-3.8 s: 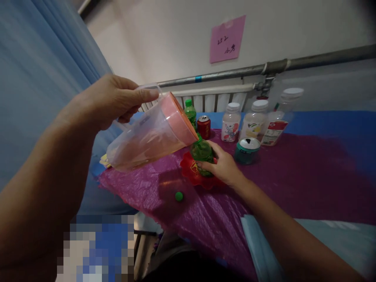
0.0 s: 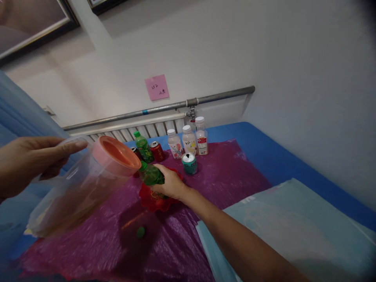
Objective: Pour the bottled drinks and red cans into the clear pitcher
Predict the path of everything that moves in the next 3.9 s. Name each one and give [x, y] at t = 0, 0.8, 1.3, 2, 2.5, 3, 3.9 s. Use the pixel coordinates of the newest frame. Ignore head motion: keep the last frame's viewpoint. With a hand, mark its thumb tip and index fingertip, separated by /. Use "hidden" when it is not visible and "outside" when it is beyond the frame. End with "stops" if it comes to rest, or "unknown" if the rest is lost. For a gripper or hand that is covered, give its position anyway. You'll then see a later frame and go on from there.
clear pitcher with orange lid: hidden hidden [104, 186] [105, 184] [98, 191] stops
green plastic bottle: [153, 178] [155, 178] [155, 178] [156, 177] [157, 180] [156, 170] [181, 216]
right hand: [150, 187]/[149, 167] [150, 186]/[151, 166] [152, 184]/[151, 165] [153, 184]/[153, 164] [155, 188]/[154, 167] [151, 178]/[156, 160] [178, 227]/[181, 191]

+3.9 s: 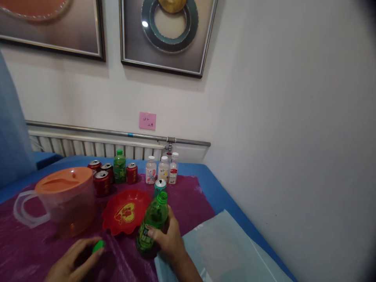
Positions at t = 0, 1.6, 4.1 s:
green plastic bottle: [153, 224] [143, 226] [184, 169]
right hand: [149, 233]/[156, 204] [137, 245]/[144, 207] [186, 174]/[191, 168]

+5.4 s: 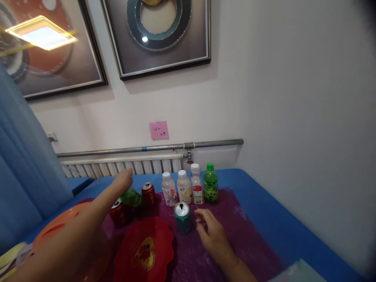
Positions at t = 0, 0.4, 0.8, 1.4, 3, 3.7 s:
green plastic bottle: [132, 197] [135, 204] [130, 213] [121, 220] [155, 270] [155, 269]
left hand: [137, 180]/[133, 176] [138, 206]/[133, 202] [122, 237]/[127, 230] [109, 241]/[109, 232] unknown
right hand: [201, 222]/[193, 213] [200, 223]/[193, 215] [198, 226]/[191, 219] [196, 228]/[188, 222] outside/[157, 246] outside/[157, 246]

